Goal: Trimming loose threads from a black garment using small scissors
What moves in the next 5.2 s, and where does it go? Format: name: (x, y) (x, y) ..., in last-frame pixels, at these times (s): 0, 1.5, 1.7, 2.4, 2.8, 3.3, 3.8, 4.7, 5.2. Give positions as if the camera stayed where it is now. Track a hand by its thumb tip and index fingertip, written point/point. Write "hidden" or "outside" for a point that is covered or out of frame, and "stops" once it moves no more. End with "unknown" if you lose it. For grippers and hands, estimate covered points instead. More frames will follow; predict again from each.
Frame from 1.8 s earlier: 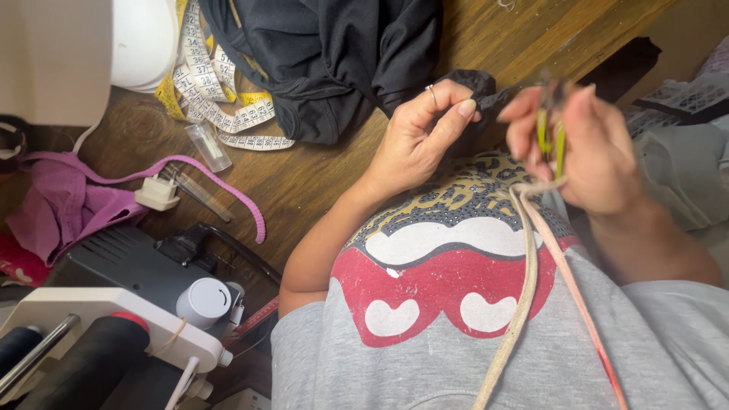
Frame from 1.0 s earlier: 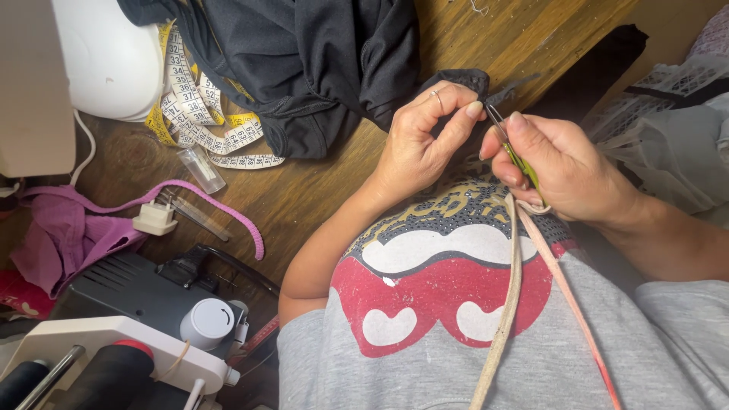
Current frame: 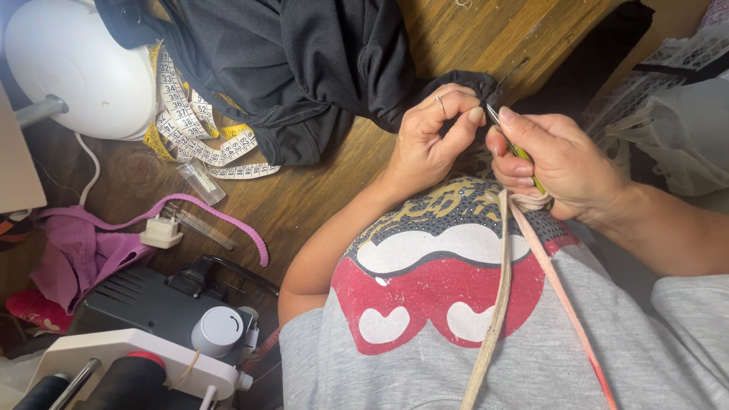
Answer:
small green-handled scissors: (515, 148) (520, 152) (523, 154) (558, 98) (528, 101) (540, 123) (517, 149) (524, 159) (522, 157)
left hand: (478, 110)/(479, 121) (483, 117)/(484, 126) (481, 118)/(482, 128) (459, 113)/(461, 126) (480, 114)/(460, 126) (464, 105)/(473, 118) (473, 106)/(481, 115) (482, 111)/(484, 123) (483, 114)/(485, 122)
right hand: (502, 112)/(496, 153) (506, 115)/(500, 157) (505, 113)/(502, 157) (513, 85)/(521, 111) (486, 96)/(480, 102) (545, 83)/(504, 126) (510, 116)/(476, 155) (508, 124)/(498, 172) (506, 121)/(498, 169)

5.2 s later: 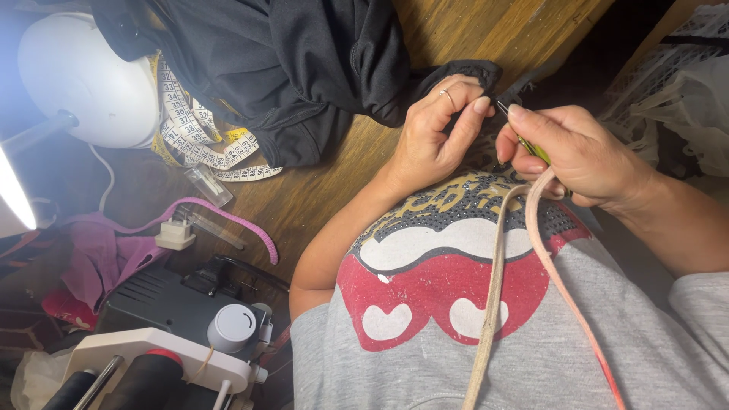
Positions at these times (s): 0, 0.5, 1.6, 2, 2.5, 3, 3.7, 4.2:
black garment: (308, 68) (308, 70) (297, 72) (302, 85) (327, 99) (328, 98) (333, 98) (336, 97)
small green-handled scissors: (530, 145) (531, 144) (508, 105) (497, 87) (497, 74) (478, 43) (484, 106) (501, 120)
left hand: (482, 103)/(486, 111) (486, 111)/(481, 116) (445, 115)/(422, 64) (416, 114)/(422, 73) (426, 149)/(393, 81) (397, 130)/(373, 97) (408, 127)/(399, 104) (421, 142)/(421, 120)
right hand: (511, 108)/(504, 159) (506, 106)/(508, 155) (443, 146)/(441, 142) (472, 97)/(445, 70) (470, 112)/(459, 104) (442, 70)/(443, 65) (448, 106)/(458, 100) (451, 137)/(465, 99)

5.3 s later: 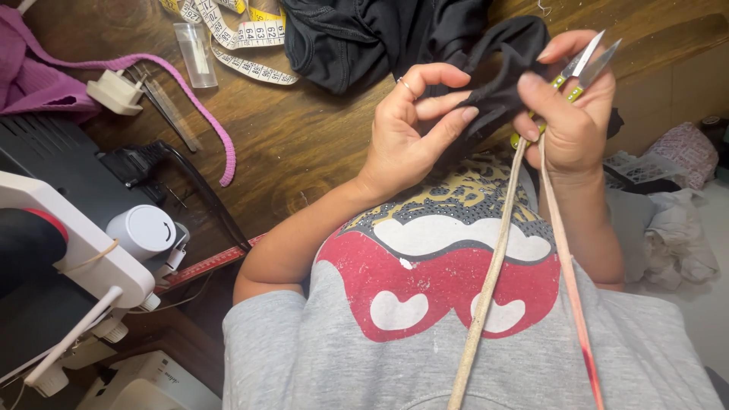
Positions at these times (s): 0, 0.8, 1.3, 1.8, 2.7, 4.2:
black garment: (404, 40) (398, 38) (402, 37) (396, 40) stops
small green-handled scissors: (567, 87) (563, 77) (556, 139) (535, 138) (527, 131) (541, 134)
left hand: (469, 113)/(461, 83) (489, 132)/(477, 98) (490, 119)/(473, 101) (483, 125)/(478, 87) (477, 128)/(465, 90) (493, 130)/(480, 129)
right hand: (522, 73)/(550, 59) (500, 69)/(542, 50) (519, 103)/(524, 112) (492, 113)/(502, 115) (494, 121)/(495, 121) (500, 106)/(502, 116)

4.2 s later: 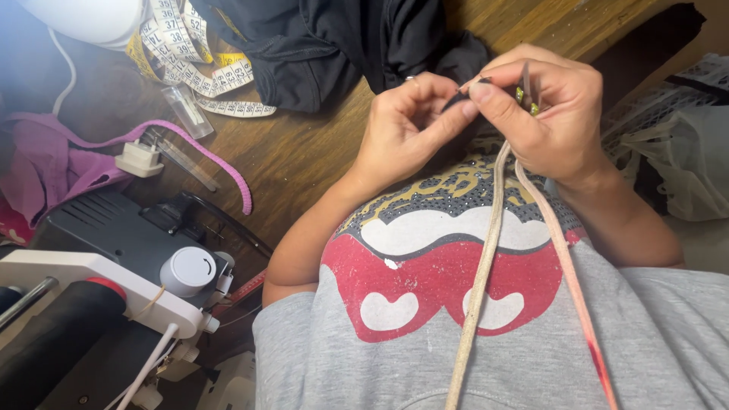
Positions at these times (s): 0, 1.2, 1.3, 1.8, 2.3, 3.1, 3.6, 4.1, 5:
black garment: (342, 48) (326, 22) (320, 15) (320, 40) (349, 12) outside (371, 0) (366, 25) (361, 9)
small green-handled scissors: (527, 100) (501, 70) (509, 62) (561, 19) (618, 14) (662, 81) (595, 26) (553, 81) (512, 46)
left hand: (473, 108)/(461, 109) (416, 88)/(416, 56) (420, 92)/(420, 51) (416, 47)/(399, 96) (438, 51)/(440, 24) (468, 101)/(406, 80) (395, 98)/(351, 70) (462, 104)/(434, 38) (395, 32)/outside
right hand: (473, 81)/(480, 91) (465, 57)/(467, 59) (469, 66)/(477, 59) (506, 82)/(502, 52) (514, 34)/outside (644, 55)/(626, 45) (536, 23)/(545, 17) (513, 62)/(535, 35) (457, 65)/(474, 24)

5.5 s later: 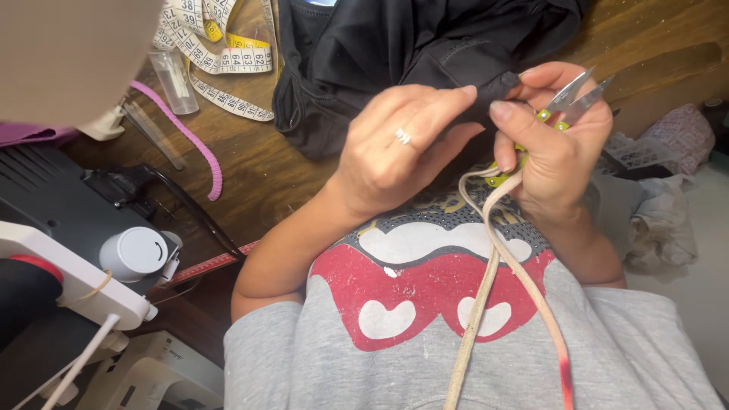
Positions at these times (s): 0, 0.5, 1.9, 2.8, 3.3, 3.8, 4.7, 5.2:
black garment: (416, 59) (412, 69) (395, 68) (398, 76) (398, 75) (396, 75) (397, 80) (391, 83)
small green-handled scissors: (549, 123) (550, 130) (538, 137) (547, 133) (543, 141) (551, 136) (543, 145) (532, 152)
left hand: (475, 123)/(466, 96) (468, 119)/(463, 95) (465, 124)/(439, 70) (462, 124)/(447, 115) (460, 119)/(446, 111) (447, 106)/(425, 110) (451, 125)/(430, 136) (476, 143)/(438, 125)
right hand: (499, 106)/(526, 85) (494, 118)/(540, 94) (484, 104)/(529, 102) (488, 107)/(539, 113) (484, 111)/(527, 120) (492, 102)/(541, 119) (489, 116)/(525, 118) (481, 127)/(528, 130)

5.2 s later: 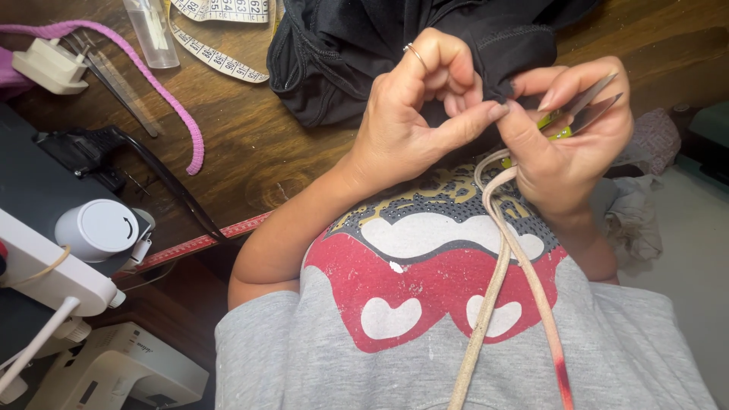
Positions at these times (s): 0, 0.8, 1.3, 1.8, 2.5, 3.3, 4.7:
black garment: (410, 40) (414, 31) (408, 23) (404, 33) (411, 31) (472, 13) outside
small green-handled scissors: (556, 125) (553, 109) (570, 116) (556, 122) (557, 131) (543, 206) (595, 36)
left hand: (503, 109)/(464, 87) (483, 79)/(480, 89) (492, 65)/(486, 76) (491, 80)/(470, 63) (503, 97)/(496, 91) (498, 111)/(471, 55) (500, 28)/(495, 12)
right hand: (501, 97)/(553, 100) (519, 74)/(529, 69) (502, 94)/(528, 79) (511, 113)/(546, 104) (510, 109)/(521, 103) (527, 169)/(521, 163) outside

